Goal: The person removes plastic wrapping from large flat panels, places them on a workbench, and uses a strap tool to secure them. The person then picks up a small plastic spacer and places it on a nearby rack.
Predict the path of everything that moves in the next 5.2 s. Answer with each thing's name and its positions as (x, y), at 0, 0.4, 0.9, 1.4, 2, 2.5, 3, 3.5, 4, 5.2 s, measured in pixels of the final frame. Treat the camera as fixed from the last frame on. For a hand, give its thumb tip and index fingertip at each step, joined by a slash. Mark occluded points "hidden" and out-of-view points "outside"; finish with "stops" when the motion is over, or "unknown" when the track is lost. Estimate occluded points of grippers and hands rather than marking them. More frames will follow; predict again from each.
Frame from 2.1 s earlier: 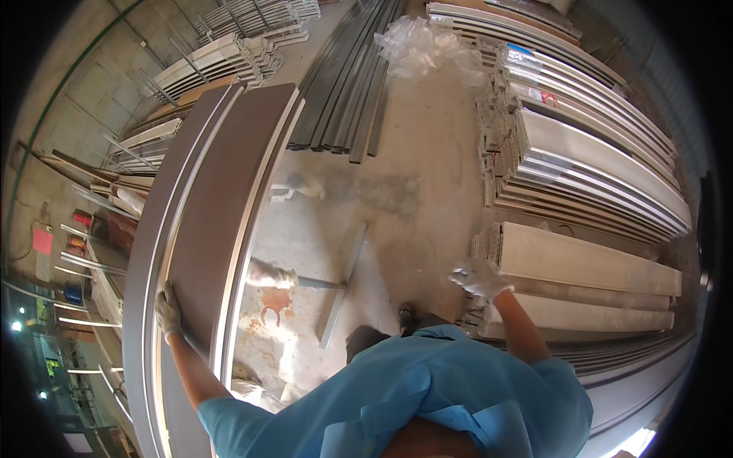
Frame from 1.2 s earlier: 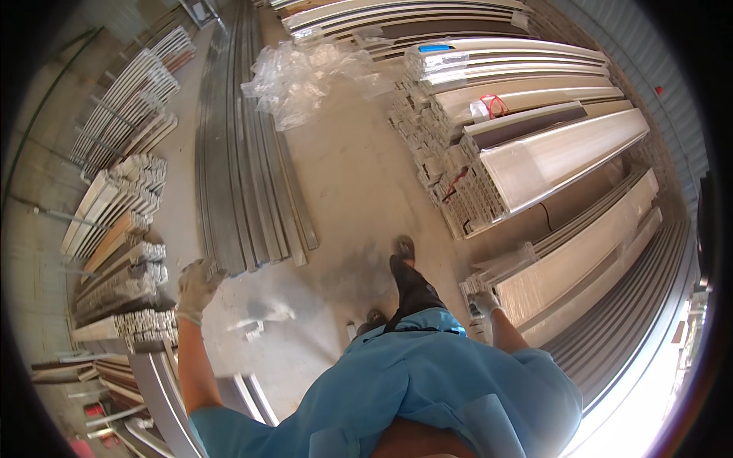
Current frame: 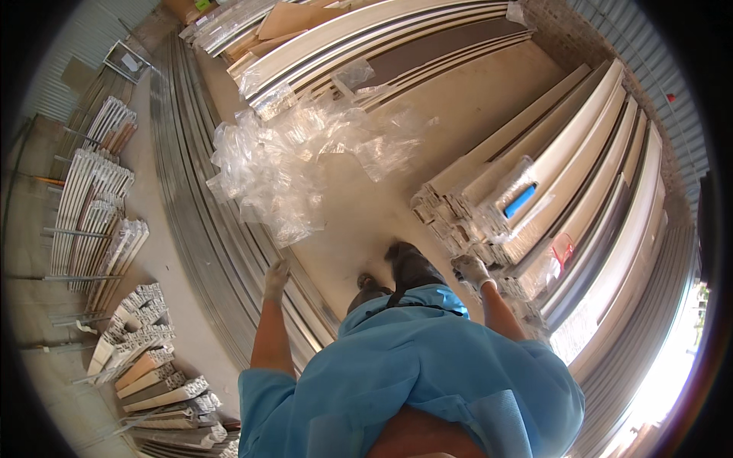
long dark brown panels: (433, 52) (433, 52) (433, 52) (433, 52) (409, 67) (399, 68) (419, 55) (422, 57) (430, 56) (436, 46)
clear plastic end wrap: (353, 76) (353, 76) (353, 76) (353, 76) (353, 76) (352, 72) (365, 41) (372, 46) (377, 44) (325, 57)
left hand: (288, 259)/(289, 261) (330, 207)/(328, 209) (324, 154)/(323, 162) (360, 106)/(360, 111) (342, 92)/(345, 103) (338, 82)/(341, 91) (352, 57)/(355, 64) (361, 56)/(367, 71) (362, 56)/(373, 72) (384, 44)/(375, 60)
right hand: (450, 261)/(450, 265) (429, 178)/(430, 179) (418, 118)/(416, 121) (397, 115)/(396, 119) (399, 126)/(398, 132) (396, 106)/(397, 110) (391, 59)/(391, 74) (394, 69)/(387, 77) (402, 68)/(395, 78) (399, 58)/(394, 68)

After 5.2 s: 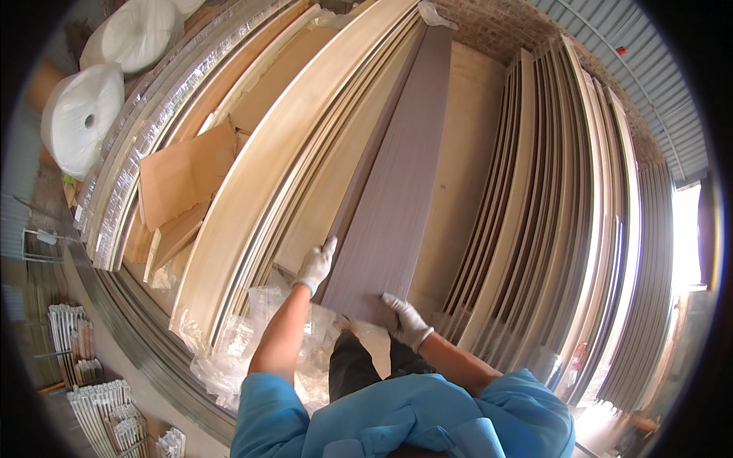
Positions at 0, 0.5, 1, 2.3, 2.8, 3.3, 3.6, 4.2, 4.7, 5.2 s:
long dark brown panels: (395, 177) (348, 241) (350, 265) (374, 294) (360, 321) (443, 368) (511, 382) (522, 449) outside hidden
left hand: (334, 239)/(328, 257) (246, 387)/(246, 397) (293, 314)/(293, 316) (320, 380)/(284, 369) (276, 417)/(239, 386) outside/(257, 456) outside outside outside outside
right hand: (385, 294)/(376, 294) (393, 211)/(375, 222) (370, 339)/(358, 322) (408, 282)/(384, 294) (414, 347)/(385, 334) (466, 432)/(442, 400) outside/(500, 429) outside outside unknown

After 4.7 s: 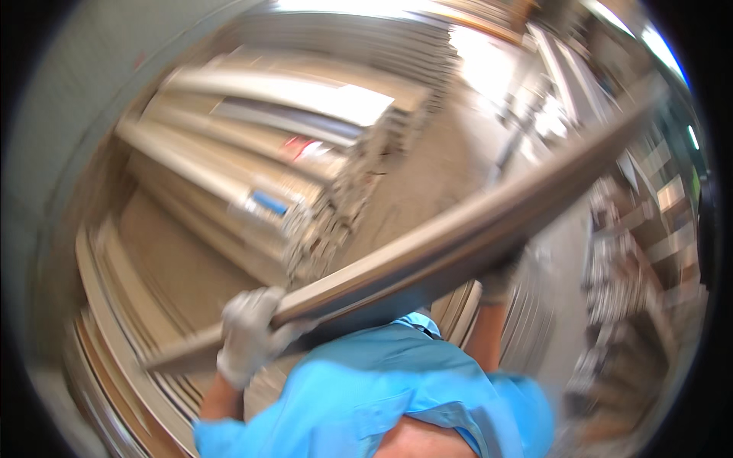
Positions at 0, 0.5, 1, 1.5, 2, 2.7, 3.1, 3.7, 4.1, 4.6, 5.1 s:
long dark brown panels: (424, 263) (511, 269) (580, 261) (600, 275) (576, 217) (576, 104) (568, 60) (561, 42) (567, 36) (567, 37) (577, 56)
left hand: (309, 326)/(282, 304) (495, 293)/(465, 276) (526, 281)/(499, 258) (535, 264)/(521, 241) (529, 185)/(517, 171) (548, 84)/(543, 76) (548, 42)/(545, 34) (548, 18)/(552, 17) (558, 13)/(559, 14) (573, 17)/(573, 18) (584, 37)/(586, 40)
right hand: (528, 240)/(507, 222) (631, 217)/(622, 206) (661, 243)/(675, 244) (663, 303)/(680, 309) (679, 301)/(687, 318) (655, 154)/(670, 172) (616, 94)/(633, 101) (590, 61)/(602, 69) (592, 54)/(602, 62) (582, 57)/(587, 62) (576, 56)/(580, 65)

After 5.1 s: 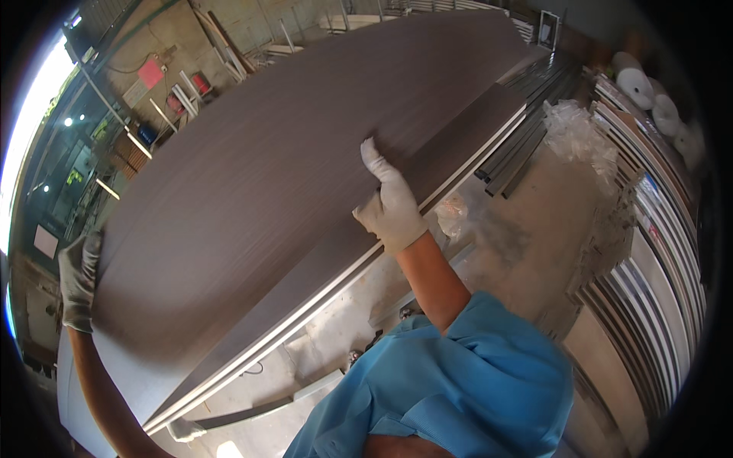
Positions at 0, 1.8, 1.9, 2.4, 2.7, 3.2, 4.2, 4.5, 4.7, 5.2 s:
long dark brown panels: (275, 189) (239, 203) (240, 203) (232, 213) (226, 220) (175, 262) (235, 191) (283, 144) (317, 101) (317, 101)
left hand: (95, 237)/(95, 245) (158, 239)/(152, 256) (158, 238)/(152, 255) (156, 238)/(155, 248) (150, 236)/(152, 239) (176, 258)/(169, 235) (199, 271)/(185, 240) (280, 201)/(281, 171) (329, 153)/(335, 130) (326, 130)/(311, 119)
right hand: (369, 140)/(345, 151) (244, 209)/(246, 212) (244, 208)/(247, 211) (248, 207)/(252, 209) (256, 204)/(259, 208) (278, 190)/(283, 193) (298, 208)/(305, 199) (445, 214)/(446, 203) (532, 254)/(534, 246) (559, 295)/(562, 294)

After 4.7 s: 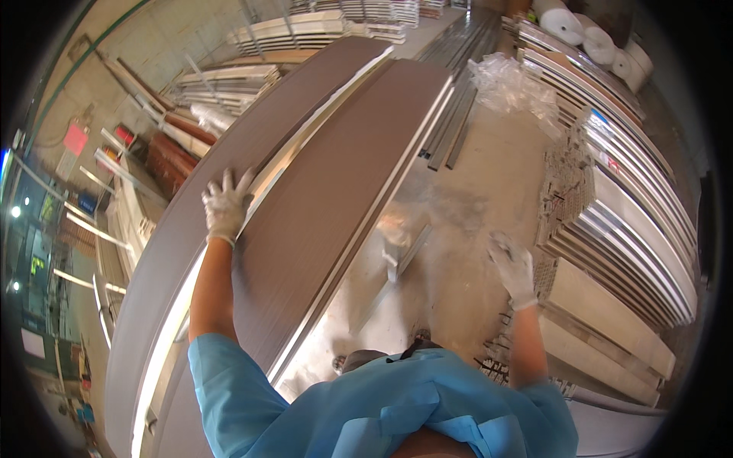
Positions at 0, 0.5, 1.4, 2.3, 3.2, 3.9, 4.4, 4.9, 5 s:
blue utility knife: (599, 116) (599, 116) (599, 116) (599, 116) (613, 124) (574, 91) (572, 104) (571, 110) (566, 108)
left hand: (247, 199)/(245, 172) (237, 173)/(220, 165) (482, 113)/(483, 111) (490, 73)/(488, 76) (512, 77)/(508, 81) (538, 75)/(536, 77) (531, 74)/(527, 76) stops
right hand: (493, 249)/(493, 238) (531, 268)/(534, 266) (538, 248)/(535, 251) (591, 123)/(594, 130) (611, 133)/(613, 140) (570, 97)/(569, 102) (569, 109)/(569, 112) (567, 114)/(566, 118) (562, 111)/(561, 115)

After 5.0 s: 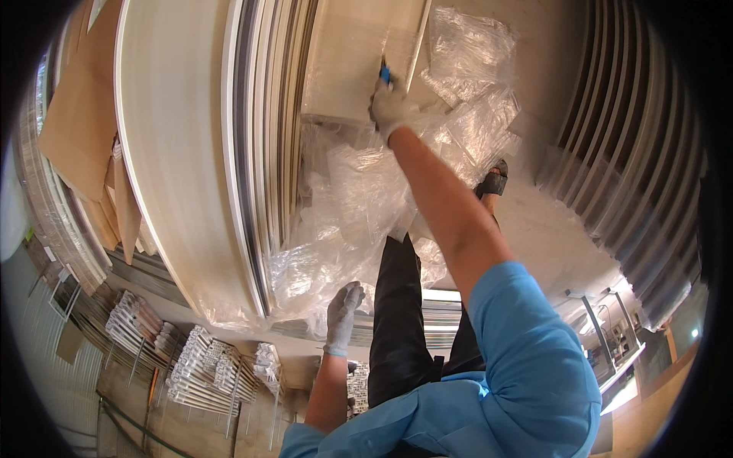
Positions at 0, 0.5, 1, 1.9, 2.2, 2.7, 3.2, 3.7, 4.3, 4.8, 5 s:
blue utility knife: (385, 74) (417, 218) (492, 222) (679, 293) hidden hidden hidden hidden hidden hidden hidden
long cream panel: (361, 40) (361, 40) (361, 40) (361, 40) (361, 40) (361, 40) (356, 61) (454, 51) (426, 43) (396, 44) (396, 42)
clear plastic end wrap: (349, 92) (349, 92) (385, 113) (408, 131) (384, 137) (392, 153) (397, 173) (397, 173) hidden hidden hidden
left hand: (353, 289)/(357, 284) (376, 113)/(361, 93) (418, 87)/(407, 80) (421, 146)/(413, 121) (393, 140)/(380, 113) (398, 133)/(393, 127) (355, 115)/(371, 117) (457, 149)/(465, 148) (374, 119)/(368, 121) (333, 174)/(324, 175) (334, 194)/(323, 192)
right hand: (377, 83)/(381, 77) (408, 229)/(412, 213) (481, 233)/(486, 219) (673, 298)/(678, 294) (669, 303)/(672, 298) (682, 273)/(688, 267) (558, 243)/(559, 232) (478, 105)/(476, 98) (437, 145)/(433, 134) (392, 195)/(398, 190) (435, 190)/(428, 180)

